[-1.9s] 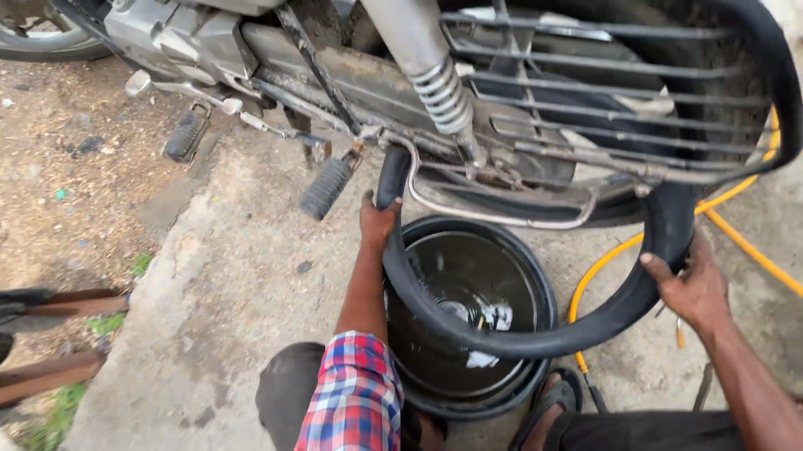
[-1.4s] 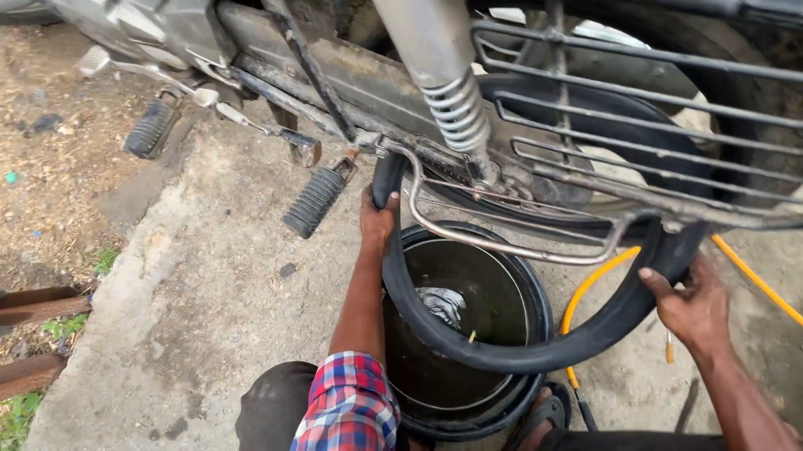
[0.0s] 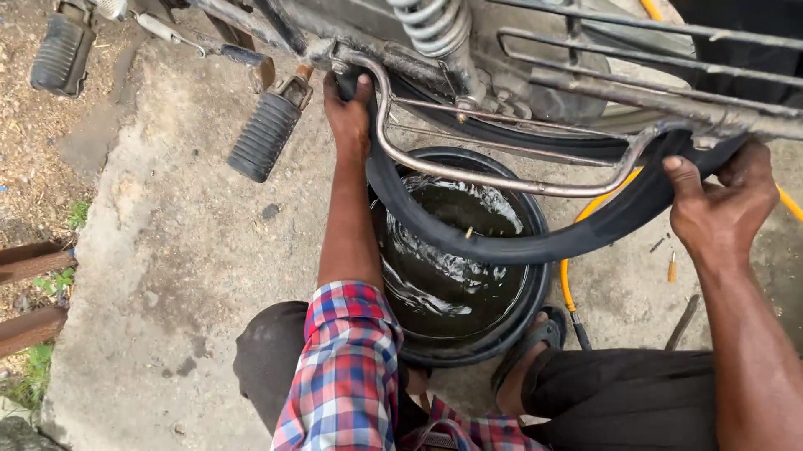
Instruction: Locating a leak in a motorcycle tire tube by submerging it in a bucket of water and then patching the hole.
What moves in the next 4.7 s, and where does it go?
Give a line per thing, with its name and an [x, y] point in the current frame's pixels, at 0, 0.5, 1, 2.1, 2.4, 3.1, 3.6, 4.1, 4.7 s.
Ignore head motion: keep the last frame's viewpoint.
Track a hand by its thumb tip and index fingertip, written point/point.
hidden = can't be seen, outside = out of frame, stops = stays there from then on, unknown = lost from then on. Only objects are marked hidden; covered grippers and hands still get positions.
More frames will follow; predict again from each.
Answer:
black rubber inner tube: [533, 249] [539, 246] [497, 228] [579, 228] [577, 228] [482, 240] [532, 235] [545, 241] [558, 272]
left hand: [367, 76]/[333, 70] [433, 188]/[427, 167] [430, 229]/[443, 204] [430, 234]/[445, 202] [435, 230]/[444, 202] [436, 228]/[440, 202] [432, 214]/[436, 200] [374, 99]/[344, 95] [424, 189]/[395, 192]
right hand: [669, 167]/[711, 166] [609, 220]/[621, 201] [527, 241]/[509, 226] [516, 237]/[512, 233] [514, 236]/[510, 229] [516, 250]/[504, 234] [622, 200]/[672, 185] [614, 206]/[646, 183] [737, 181]/[771, 172]

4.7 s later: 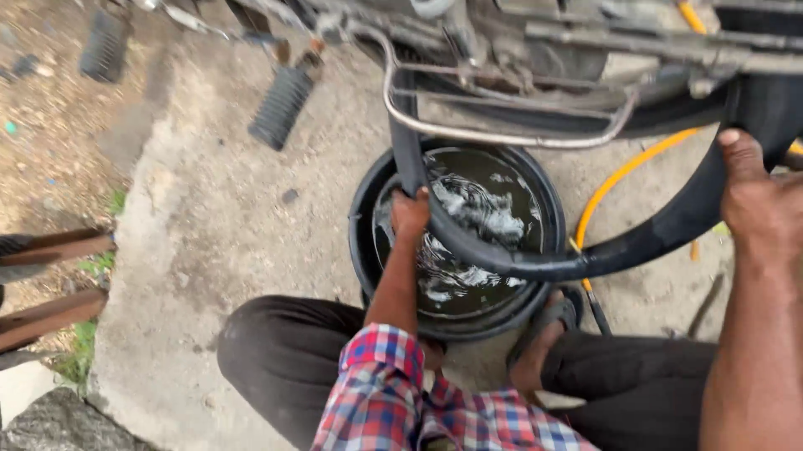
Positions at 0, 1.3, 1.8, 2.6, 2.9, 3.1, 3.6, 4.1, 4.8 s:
black rubber inner tube: [558, 267] [590, 252] [589, 248] [590, 248] [575, 243] [578, 222] [566, 217] [549, 257] [553, 256]
left hand: [425, 188]/[398, 191] [440, 186]/[423, 184] [439, 182]/[422, 182] [435, 186]/[420, 185] [430, 177]/[418, 183] [411, 147]/[392, 152] [400, 97]/[366, 95] [411, 165]/[383, 167] [430, 191]/[408, 197]
right hand: [737, 167]/[775, 157] [517, 252]/[516, 241] [514, 247]/[516, 239] [518, 254]/[514, 245] [628, 206]/[642, 200] [676, 180]/[765, 148] [649, 162]/[706, 118] [654, 125]/[677, 99] [615, 161]/[638, 141]

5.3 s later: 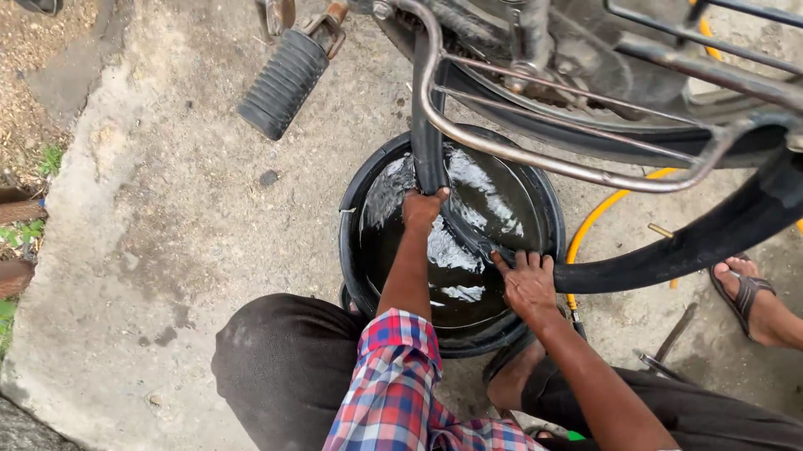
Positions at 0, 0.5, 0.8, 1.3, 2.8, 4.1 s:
black rubber inner tube: [590, 278] [585, 274] [584, 275] [579, 274] [540, 257] [586, 291]
left hand: [449, 190]/[425, 196] [451, 186]/[422, 190] [451, 187]/[426, 188] [452, 186]/[427, 190] [418, 164]/[388, 157] [444, 187]/[417, 189]
right hand: [515, 274]/[494, 251] [509, 268]/[496, 251] [509, 268]/[497, 250] [506, 266]/[495, 250] [647, 183]/[714, 142] [512, 289]/[489, 262]

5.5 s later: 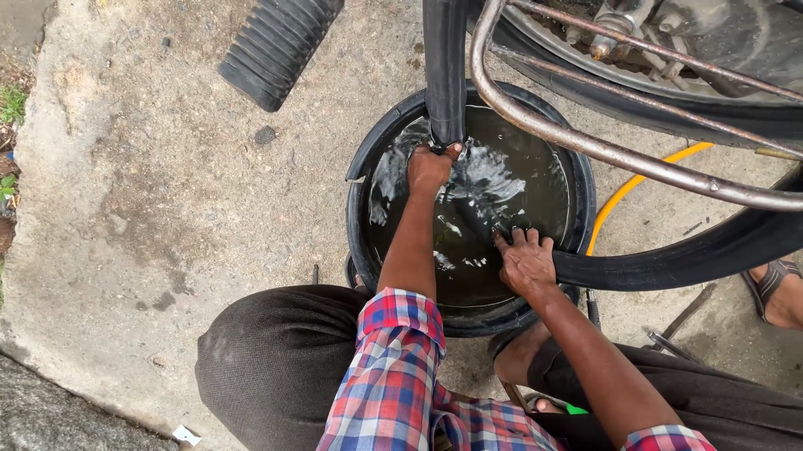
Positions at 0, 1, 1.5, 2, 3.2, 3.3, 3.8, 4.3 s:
black rubber inner tube: [596, 273] [603, 273] [603, 275] [587, 263] [549, 251] [623, 245] [604, 261] [602, 255]
left hand: [460, 146]/[429, 147] [447, 140]/[423, 130] [447, 157]/[414, 153] [468, 223]/[456, 232] [463, 188]/[440, 184] [469, 186]/[448, 188] [464, 172]/[439, 170] [465, 168]/[435, 175]
right hand: [510, 256]/[498, 233] [730, 254]/outside [778, 197]/outside unknown

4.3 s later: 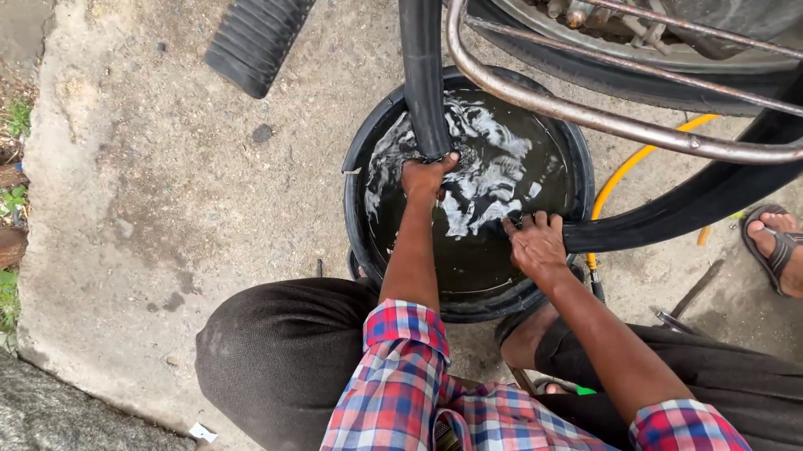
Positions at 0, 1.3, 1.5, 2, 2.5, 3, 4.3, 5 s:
black rubber inner tube: [596, 236] [576, 229] [597, 218] [600, 209] [590, 242] [579, 248] [595, 216] [592, 214]
left hand: [457, 157]/[427, 166] [446, 141]/[424, 141] [427, 54]/[386, 49] outside [411, 113]/[372, 118] [420, 143]/[386, 151] [439, 144]/[416, 150] [441, 142]/[414, 153]
right hand: [521, 236]/[506, 218] [632, 204]/[643, 195] [699, 185]/[788, 170] [708, 143]/[768, 110] outside outside [512, 218]/[523, 219] [518, 219]/[521, 215]

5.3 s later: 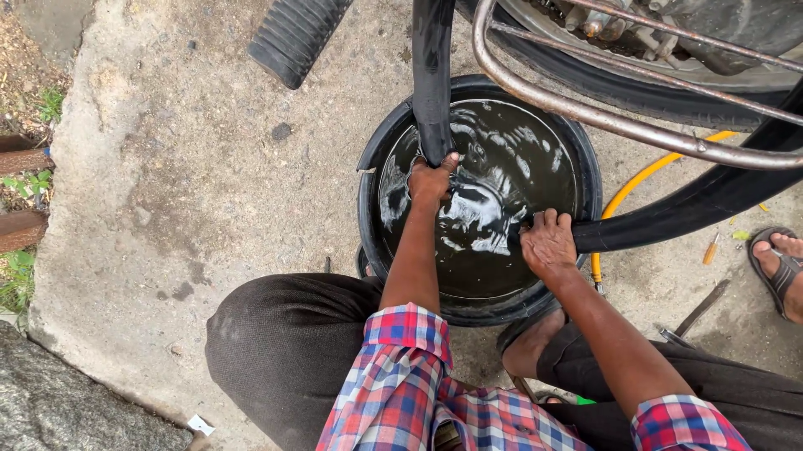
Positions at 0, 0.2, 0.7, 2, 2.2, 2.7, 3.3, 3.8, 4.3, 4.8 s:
black rubber inner tube: [602, 234] [611, 244] [607, 232] [586, 282] [591, 277] [618, 233] [607, 239] [600, 238] stops
left hand: [458, 155]/[434, 162] [457, 158]/[429, 163] [425, 60]/[389, 56] [432, 144]/[397, 149] [430, 147]/[394, 151] [438, 142]/[401, 145] [449, 133]/[421, 137] [450, 131]/[425, 140] [450, 133]/[419, 144] [454, 137]/[419, 157]
right hand: [527, 236]/[532, 234] [536, 243]/[532, 235] [717, 211]/[786, 205] [800, 134]/outside [723, 154]/[753, 129] [540, 247]/[541, 212] [528, 232]/[520, 215] [523, 234]/[519, 224] stops

